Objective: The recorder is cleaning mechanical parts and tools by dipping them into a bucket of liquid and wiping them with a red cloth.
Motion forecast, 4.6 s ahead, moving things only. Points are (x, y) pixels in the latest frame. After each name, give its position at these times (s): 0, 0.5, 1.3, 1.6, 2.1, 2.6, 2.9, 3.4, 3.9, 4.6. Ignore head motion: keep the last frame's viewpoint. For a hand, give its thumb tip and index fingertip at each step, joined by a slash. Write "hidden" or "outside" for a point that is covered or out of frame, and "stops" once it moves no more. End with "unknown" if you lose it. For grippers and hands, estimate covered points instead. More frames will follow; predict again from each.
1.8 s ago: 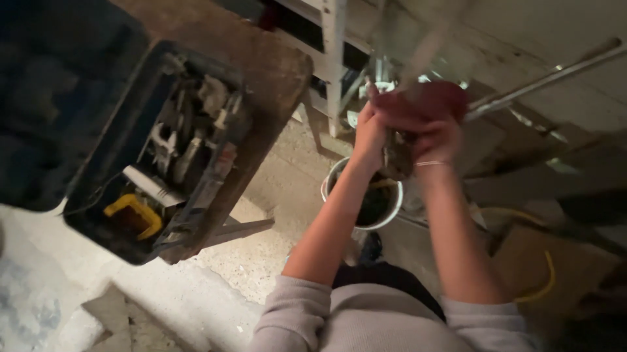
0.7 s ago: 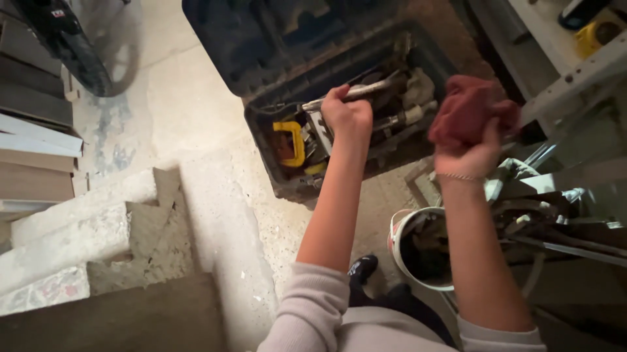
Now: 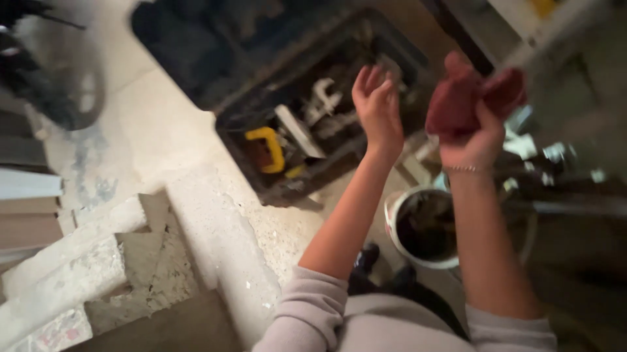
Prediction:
red cloth: (468, 100) (532, 207) (445, 264) (425, 262) (424, 252) (426, 253) (442, 262) (489, 254) (507, 237) (609, 223)
metal locking pliers: hidden hidden hidden hidden hidden hidden (406, 241) (483, 266) (527, 239) (551, 224)
left hand: (381, 87)/(363, 72) (483, 187)/(469, 168) (399, 238)/(398, 234) (392, 253)/(393, 249) (392, 248)/(391, 244) (395, 236)/(393, 231) (395, 242)/(391, 242) (452, 279)/(459, 278) (532, 248)/(526, 227) (556, 231)/(544, 234)
right hand: (486, 103)/(481, 79) (533, 216)/(531, 196) (448, 267)/(457, 261) (429, 263)/(432, 260) (425, 256)/(432, 250) (429, 256)/(435, 249) (447, 270)/(452, 260) (503, 256)/(499, 244) (558, 234)/(534, 233) outside/(624, 216)

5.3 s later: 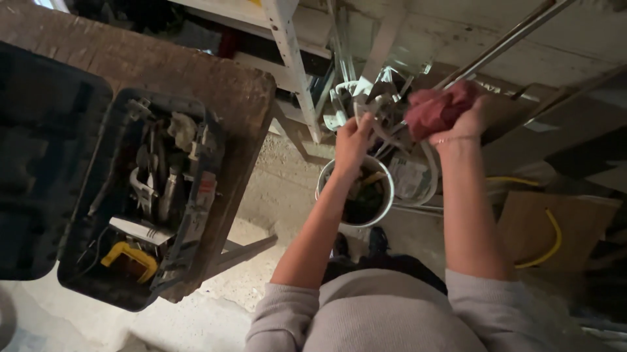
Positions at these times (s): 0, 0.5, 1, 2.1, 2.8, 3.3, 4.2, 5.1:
red cloth: (439, 109) (378, 128) (379, 140) (373, 131) (388, 119) (409, 121) (379, 143) (377, 148)
metal locking pliers: (367, 122) (358, 115) (349, 117) (357, 149) (366, 144) (353, 138) (355, 136) (346, 134)
left hand: (369, 114)/(376, 121) (360, 107)/(371, 116) (355, 104)/(353, 117) (365, 139)/(359, 132) (378, 154)/(378, 146) (362, 127)/(375, 121) (364, 118)/(379, 120) (350, 111)/(375, 102)
right hand: (480, 85)/(456, 94) (368, 122)/(382, 122) (381, 126)/(373, 122) (364, 135)/(375, 131) (378, 126)/(386, 115) (433, 100)/(412, 85) (367, 138)/(373, 131) (372, 137)/(369, 128)

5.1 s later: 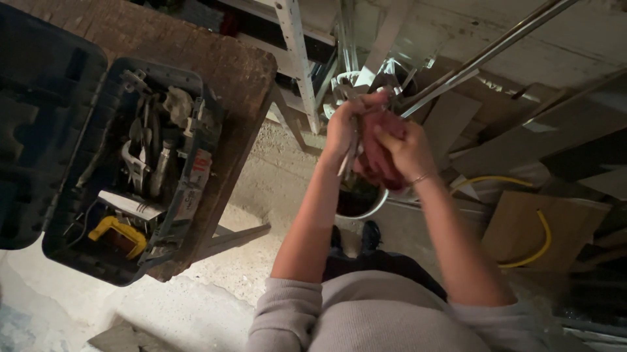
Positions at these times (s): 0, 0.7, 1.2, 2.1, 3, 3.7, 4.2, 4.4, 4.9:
red cloth: (382, 145) (375, 142) (414, 133) (412, 143) (436, 117) (447, 152) (452, 141) (464, 133) (469, 123)
metal locking pliers: (352, 129) (354, 116) (364, 115) (367, 107) (412, 105) (434, 115) (444, 117) (443, 110) (449, 117)
left hand: (357, 105)/(383, 97) (343, 96)/(356, 104) (371, 97)/(365, 94) (371, 99)/(372, 98) (426, 108)/(433, 102) (440, 103)/(447, 122) (455, 123)/(450, 114) (453, 123)/(446, 106) (455, 124)/(449, 109)
right hand: (377, 133)/(374, 124) (368, 143)/(374, 134) (434, 118)/(421, 109) (405, 142)/(411, 134) (440, 115)/(438, 100) (463, 128)/(447, 120) (462, 123)/(455, 121) (463, 120)/(465, 113) (471, 108)/(470, 98)

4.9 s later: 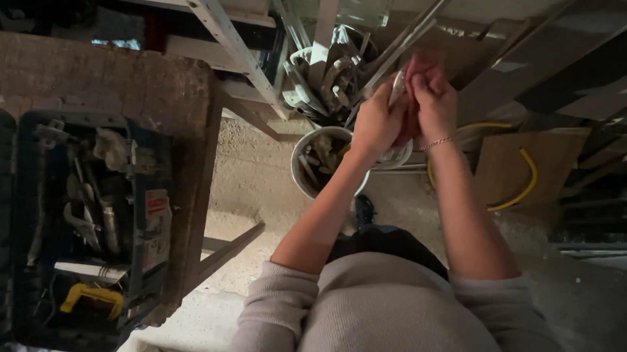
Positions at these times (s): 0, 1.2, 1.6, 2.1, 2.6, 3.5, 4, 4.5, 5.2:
red cloth: (419, 93) (426, 113) (420, 116) (426, 106) (397, 98) (348, 115) (199, 201) (282, 180) (361, 160)
metal locking pliers: (397, 91) (401, 96) (401, 104) (403, 101) (395, 103) (307, 96) (159, 186) hidden hidden
left hand: (404, 97)/(396, 82) (407, 105)/(403, 107) (409, 112)/(398, 106) (412, 107)/(409, 101) (411, 110)/(400, 95) (313, 104)/(314, 85) (159, 188)/(147, 180) unknown
right hand: (416, 76)/(414, 65) (435, 93)/(418, 76) (419, 96)/(419, 85) (437, 87)/(433, 77) (415, 84)/(405, 70) (372, 70)/(347, 82) (185, 167)/(177, 159) unknown

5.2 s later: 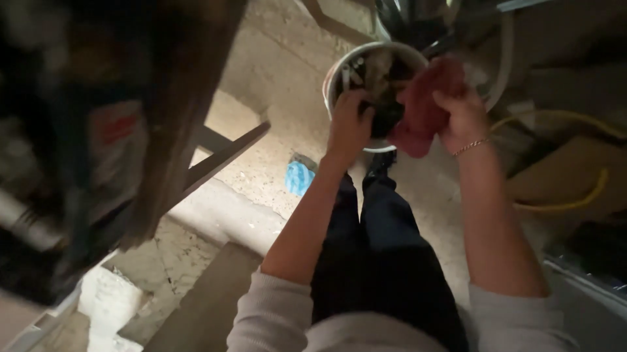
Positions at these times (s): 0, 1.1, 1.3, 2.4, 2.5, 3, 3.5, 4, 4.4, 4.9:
red cloth: (427, 106) (384, 127) (355, 151) (348, 144) (339, 146) (338, 146) (359, 144) (383, 141) (389, 95) (404, 96)
steel cylinder with black end: hidden hidden hidden hidden hidden hidden hidden (364, 97) (374, 95) (379, 109)
flat yellow metal strip: hidden (401, 94) (357, 120) hidden hidden (362, 103) (362, 103) (362, 103) hidden hidden
left hand: (370, 107)/(367, 94) (381, 108)/(391, 94) (350, 115)/(349, 114) (362, 114)/(363, 109) (351, 118)/(357, 108) (390, 124)/(391, 119) (388, 119)/(383, 110) (354, 107)/(359, 102) (367, 115)/(367, 104) (365, 104)/(363, 89)
right hand: (432, 93)/(429, 71) (386, 116)/(402, 101) (358, 135)/(361, 121) (349, 128)/(368, 118) (339, 132)/(353, 120) (351, 135)/(357, 130) (362, 140)/(364, 140) (398, 135)/(393, 131) (379, 100)/(390, 90) (410, 85)/(414, 73)

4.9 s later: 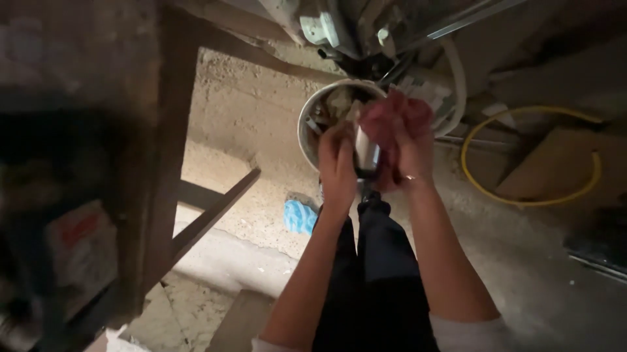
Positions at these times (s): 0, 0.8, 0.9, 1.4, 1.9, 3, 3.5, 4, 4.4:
red cloth: (394, 127) (428, 142) (433, 139) (464, 155) (411, 136) (191, 187) (141, 157) (373, 128) (401, 174)
steel cylinder with black end: (365, 149) (367, 135) (357, 122) (377, 99) (340, 107) outside outside outside hidden
left hand: (350, 145)/(345, 127) (391, 144)/(350, 110) (380, 137)/(362, 111) (351, 99)/(397, 88) (318, 88)/(394, 70) outside/(27, 109) (46, 119)/outside (322, 132)/(296, 112) (357, 158)/(346, 148)
right hand: (398, 115)/(401, 101) (411, 143)/(416, 119) (418, 150)/(425, 117) (481, 149)/(451, 99) (396, 145)/(414, 110) (187, 190)/(173, 161) (135, 153)/(116, 130) (370, 122)/(372, 103) (398, 162)/(397, 157)

